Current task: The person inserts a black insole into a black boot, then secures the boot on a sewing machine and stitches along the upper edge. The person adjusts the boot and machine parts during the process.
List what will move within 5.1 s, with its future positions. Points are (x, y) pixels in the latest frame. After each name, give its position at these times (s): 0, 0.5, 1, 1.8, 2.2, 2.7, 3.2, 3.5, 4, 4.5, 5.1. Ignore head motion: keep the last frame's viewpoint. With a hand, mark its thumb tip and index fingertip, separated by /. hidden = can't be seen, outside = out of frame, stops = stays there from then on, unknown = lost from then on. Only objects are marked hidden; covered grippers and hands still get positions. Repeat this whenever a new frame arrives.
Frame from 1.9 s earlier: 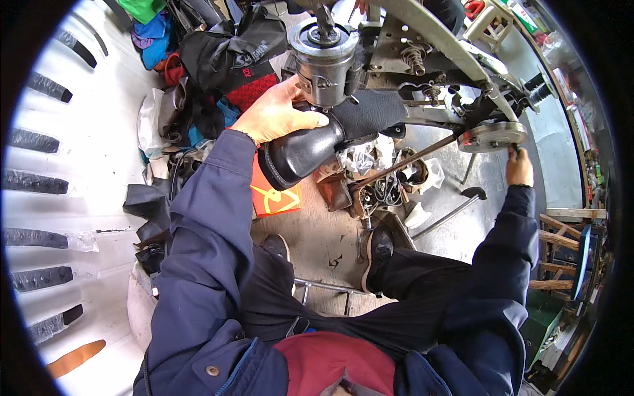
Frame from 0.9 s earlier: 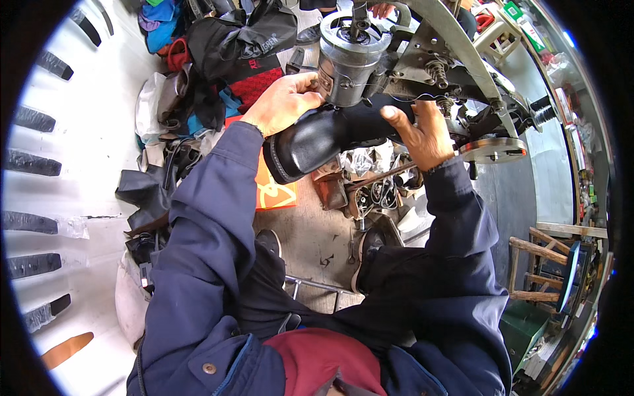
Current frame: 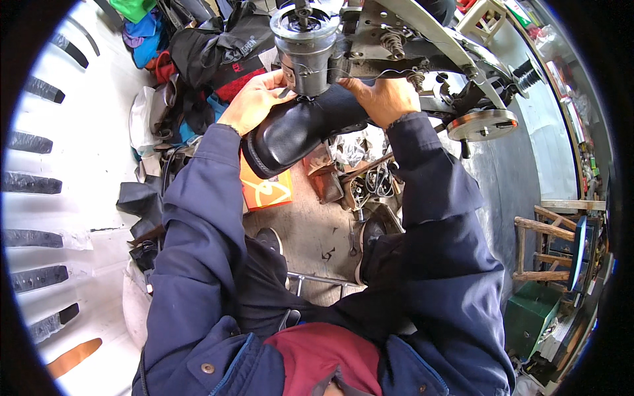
right hand: (342, 85)/(366, 84) (467, 145)/(476, 148) (450, 144)/(453, 153) (453, 145)/(454, 150) (491, 136)/(491, 142) (501, 132)/(499, 138) (506, 132)/(503, 136) (455, 143)/(455, 147) (457, 146)/(459, 153) (481, 143)/(481, 146) (496, 137)/(496, 143)

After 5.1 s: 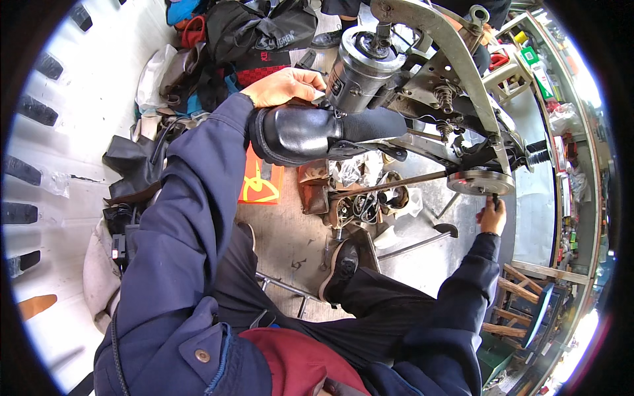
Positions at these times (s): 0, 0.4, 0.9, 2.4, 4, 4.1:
left hand: (318, 95)/(323, 96) (293, 63)/(306, 80) (257, 142)/(262, 144) (329, 148)/(332, 166) (336, 153)/(336, 172) (337, 153)/(337, 172)
right hand: (488, 194)/(486, 199) (443, 190)/(446, 195) (437, 180)/(437, 177) (355, 136)/(353, 141) (347, 129)/(360, 111) (348, 131)/(357, 111)

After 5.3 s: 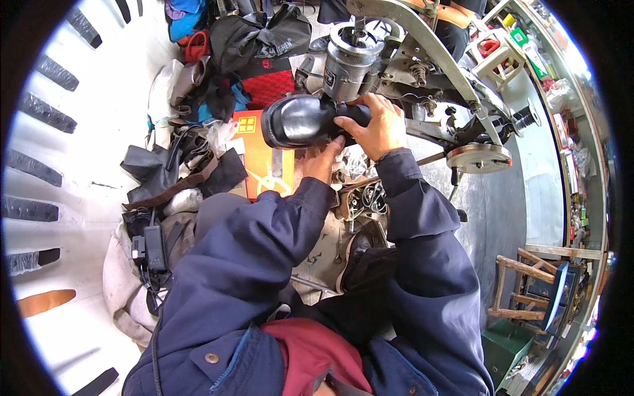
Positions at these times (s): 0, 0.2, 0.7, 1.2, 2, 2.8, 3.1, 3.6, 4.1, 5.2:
left hand: (336, 137)/(334, 138) (333, 135)/(330, 130) (328, 129)/(328, 123) (332, 123)/(331, 119) (333, 124)/(332, 127) stops
right hand: (340, 121)/(354, 103) (340, 121)/(353, 103) (340, 120)/(352, 103) (353, 122)/(355, 103) (421, 115)/(425, 113) (394, 132)/(391, 140) (395, 126)/(391, 137) (398, 122)/(395, 128) (397, 120)/(394, 123) (383, 131)/(401, 134)

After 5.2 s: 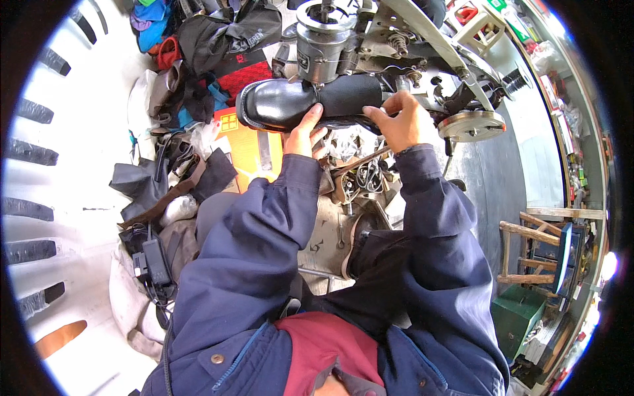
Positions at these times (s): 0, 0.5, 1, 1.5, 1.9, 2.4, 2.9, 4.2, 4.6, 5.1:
left hand: (317, 107)/(314, 110) (316, 109)/(314, 111) (312, 109)/(315, 113) (305, 113)/(306, 119) (304, 110)/(306, 115) (310, 105)/(314, 109) (310, 103)/(316, 111) (317, 104)/(316, 106) stops
right hand: (368, 109)/(388, 110) (337, 88)/(350, 80) (326, 100)/(344, 85) (323, 103)/(342, 82) (322, 105)/(343, 80) (327, 103)/(346, 77) (328, 105)/(345, 77) (441, 135)/(443, 143) (493, 134)/(498, 136) (460, 130)/(460, 131)

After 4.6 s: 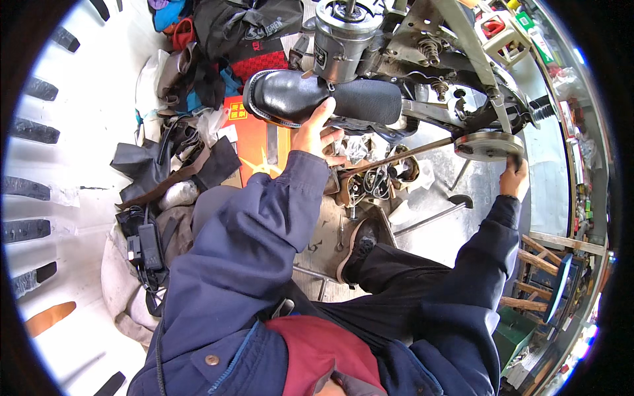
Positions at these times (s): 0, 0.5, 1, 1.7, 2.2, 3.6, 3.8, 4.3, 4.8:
right hand: (509, 156)/(512, 158) (476, 148)/(477, 148) (474, 159)/(479, 157) (368, 97)/(381, 73) (366, 83)/(371, 79) (509, 153)/(507, 155) (488, 158)/(491, 163) (507, 152)/(504, 155) (479, 147)/(477, 147)

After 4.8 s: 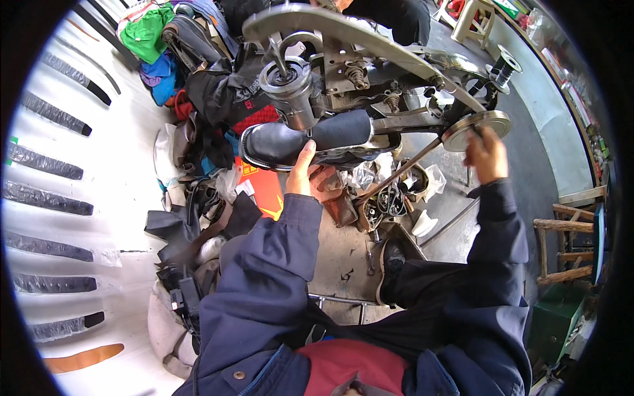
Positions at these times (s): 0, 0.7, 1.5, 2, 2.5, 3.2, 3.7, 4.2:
right hand: (470, 136)/(469, 136) (476, 132)/(475, 134) (454, 153)/(466, 149) (345, 129)/(353, 111) (338, 123)/(343, 114) (353, 118)/(359, 114) (325, 136)/(341, 111) (321, 145)/(336, 117)

